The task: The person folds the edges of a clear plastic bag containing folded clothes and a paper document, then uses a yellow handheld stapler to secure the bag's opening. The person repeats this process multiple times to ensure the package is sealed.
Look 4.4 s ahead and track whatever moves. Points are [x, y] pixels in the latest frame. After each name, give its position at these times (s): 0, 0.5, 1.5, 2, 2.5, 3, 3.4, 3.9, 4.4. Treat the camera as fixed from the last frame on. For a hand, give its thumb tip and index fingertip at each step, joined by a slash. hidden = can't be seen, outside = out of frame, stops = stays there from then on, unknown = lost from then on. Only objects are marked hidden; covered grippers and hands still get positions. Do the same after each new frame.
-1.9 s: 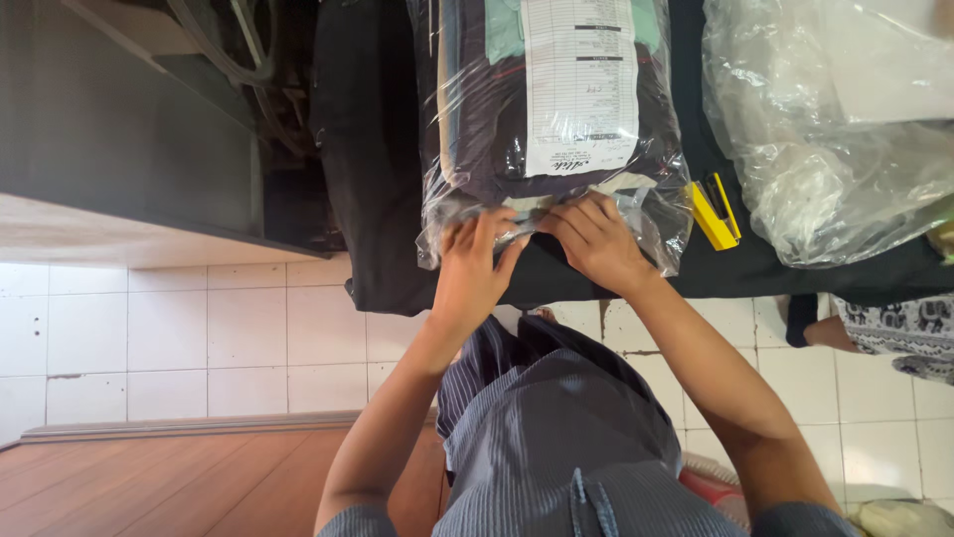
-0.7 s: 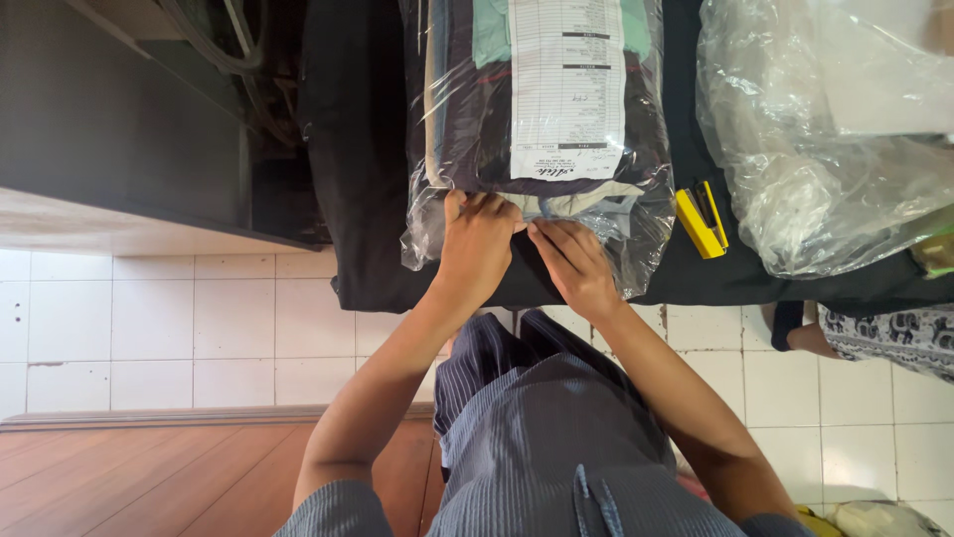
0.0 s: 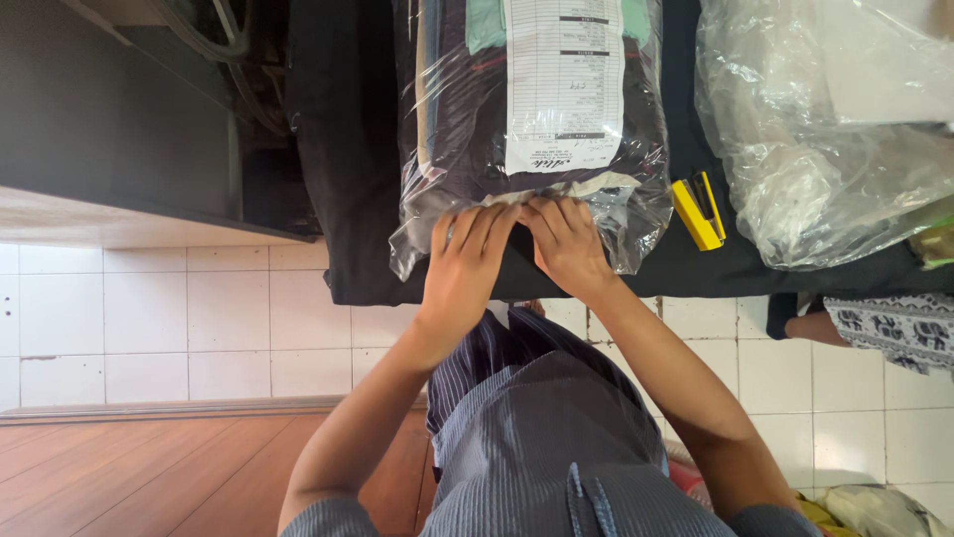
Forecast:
clear plastic bag of folded clothes with paper slip: [534, 92] [531, 95] [528, 98] [536, 102] stops
yellow handheld stapler: [699, 210] [699, 210] [699, 210] [739, 245] [530, 261] [538, 254] [535, 255] [522, 264] [528, 257]
left hand: [492, 254]/[505, 211] [489, 240]/[503, 215] [496, 220]/[498, 219] [497, 219]/[501, 215] [484, 223]/[492, 213] [481, 226]/[493, 214] [483, 228]/[495, 210] stops
right hand: [539, 227]/[521, 209] [539, 231]/[522, 214] [597, 242]/[602, 233] [725, 247]/[750, 209] [548, 221]/[509, 238] [542, 207]/[513, 232] [533, 208]/[514, 237] [547, 224]/[511, 235] [537, 218]/[512, 229]

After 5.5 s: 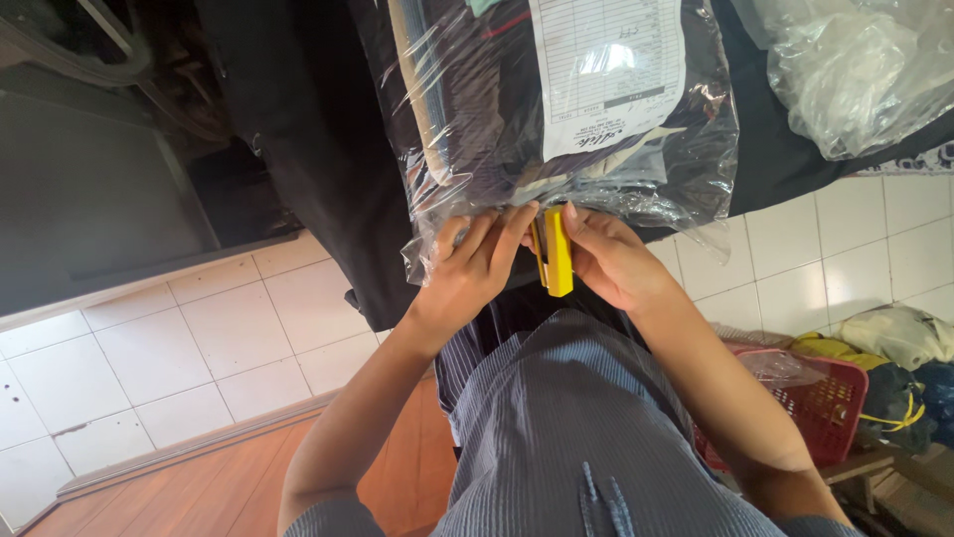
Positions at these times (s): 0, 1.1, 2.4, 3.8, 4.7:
clear plastic bag of folded clothes with paper slip: [563, 72] [561, 66] [510, 7] [524, 29] [519, 37]
yellow handheld stapler: [555, 251] [586, 271] [753, 134] stops
left hand: [511, 228]/[525, 199] [516, 231]/[507, 216] [547, 222]/[581, 183] [581, 196]/[578, 177] [567, 199]/[569, 181]
right hand: [574, 206]/[534, 216] [584, 237]/[559, 235] [614, 212]/[605, 192] [609, 194]/[595, 182] [601, 239]/[605, 220]

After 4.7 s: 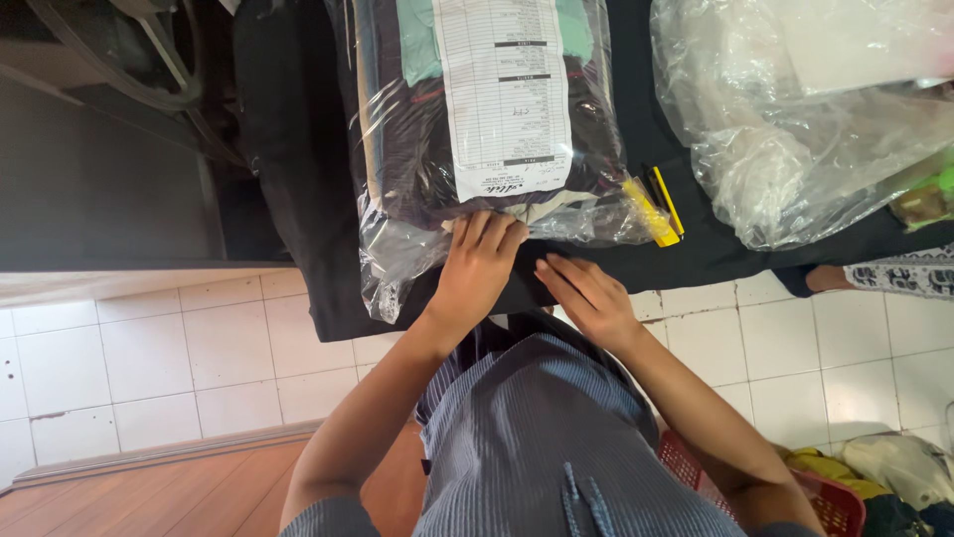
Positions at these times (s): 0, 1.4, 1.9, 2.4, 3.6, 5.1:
clear plastic bag of folded clothes with paper slip: [484, 107] [488, 112] [479, 116] [480, 121] [496, 129] [498, 130]
yellow handheld stapler: [656, 207] [656, 207] [656, 207] [651, 249] [556, 273] [549, 274]
left hand: [518, 243]/[520, 228] [508, 262]/[527, 232] [515, 245]/[526, 225] [510, 252]/[523, 234] [508, 263]/[524, 236] [506, 252]/[518, 229]
right hand: [543, 281]/[543, 263] [553, 241]/[544, 232] [614, 238]/[615, 230] [639, 255]/[672, 214] [564, 242]/[534, 255] [547, 238]/[529, 244]

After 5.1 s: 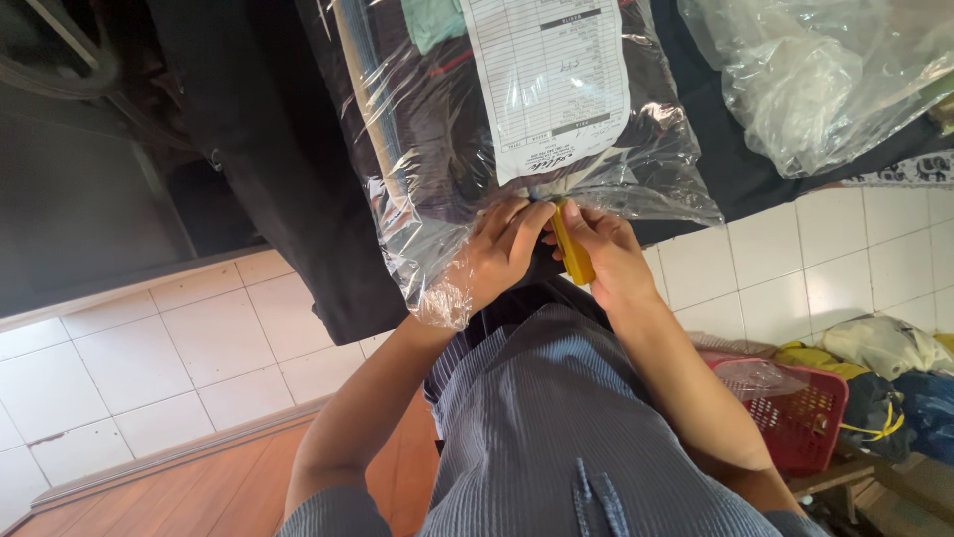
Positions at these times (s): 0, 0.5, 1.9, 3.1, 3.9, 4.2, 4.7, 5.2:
clear plastic bag of folded clothes with paper slip: [507, 87] [499, 70] [476, 10] [482, 13] [494, 21] [487, 27] stops
yellow handheld stapler: [571, 242] [738, 182] [735, 129] stops
left hand: [528, 227]/[542, 202] [553, 230]/[553, 212] [627, 169]/[653, 130] [630, 168]/[706, 138] [616, 164]/[659, 118] [618, 162]/[665, 116] [616, 159]/[651, 113] [618, 168]/[654, 114]
right hand: [568, 205]/[546, 212] [733, 174]/[748, 144] [616, 245]/[666, 223] [592, 200]/[616, 191] [611, 202]/[609, 213] [630, 180]/[607, 209] [622, 183]/[632, 201] [606, 223]/[637, 176]

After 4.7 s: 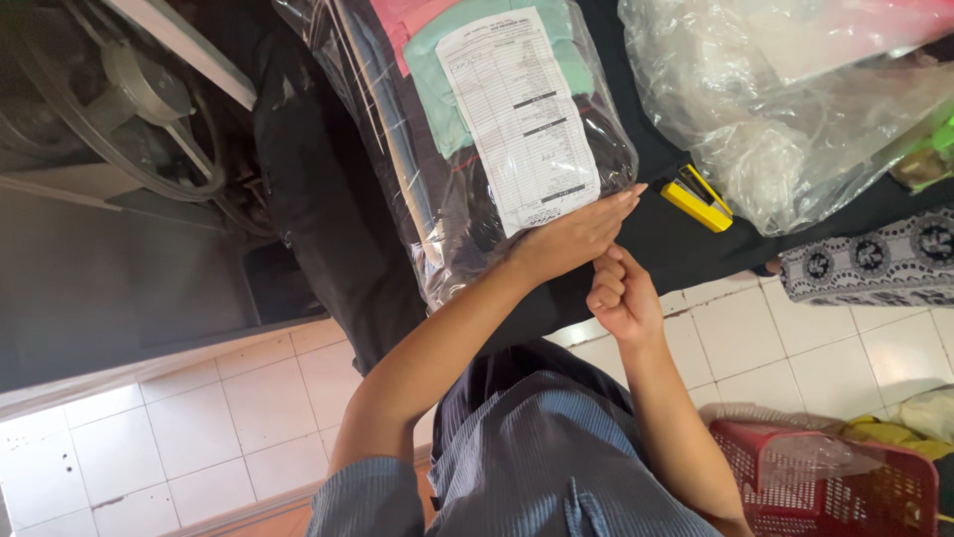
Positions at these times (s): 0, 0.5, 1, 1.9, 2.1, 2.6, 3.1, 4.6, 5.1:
clear plastic bag of folded clothes with paper slip: [483, 125] [481, 128] [475, 129] [469, 129] [469, 128] [465, 124] [459, 118] [484, 147] [485, 152]
left hand: [602, 225]/[627, 186] [605, 233]/[629, 188] [598, 222]/[618, 184] [586, 237]/[603, 200] [588, 240]/[601, 204] [597, 236]/[640, 203] [602, 251]/[625, 194] [561, 303]/[558, 283] [556, 286]/[556, 276]
right hand: [613, 245]/[622, 261] [595, 280]/[616, 239] [602, 244]/[610, 253] [590, 286]/[608, 248] [595, 261]/[615, 232] [609, 258]/[605, 244] [601, 229]/[597, 240] [582, 269]/[574, 268] [568, 271]/[559, 267]

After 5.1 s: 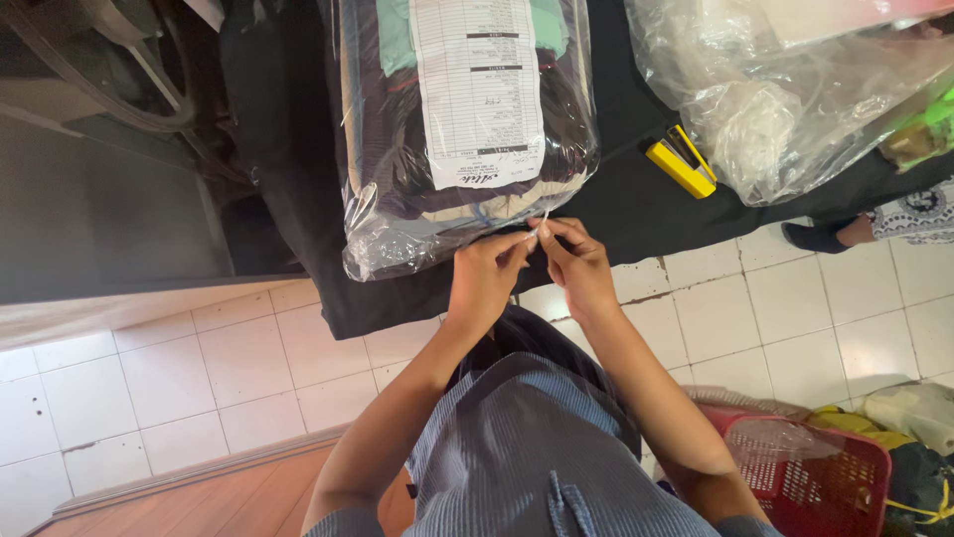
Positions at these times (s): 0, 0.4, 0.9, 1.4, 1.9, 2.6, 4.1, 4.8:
left hand: [530, 245]/[531, 236] [507, 256]/[517, 224] [517, 238]/[515, 227] [510, 265]/[516, 260] [502, 253]/[500, 231] [522, 256]/[524, 252] [505, 253]/[502, 246] [503, 251]/[498, 231]
right hand: [545, 232]/[536, 227] [544, 235]/[530, 219] [539, 241]/[541, 235] [544, 247]/[524, 231] [530, 246]/[526, 233] [533, 253]/[530, 241] [521, 257]/[511, 240] [529, 241]/[527, 237]

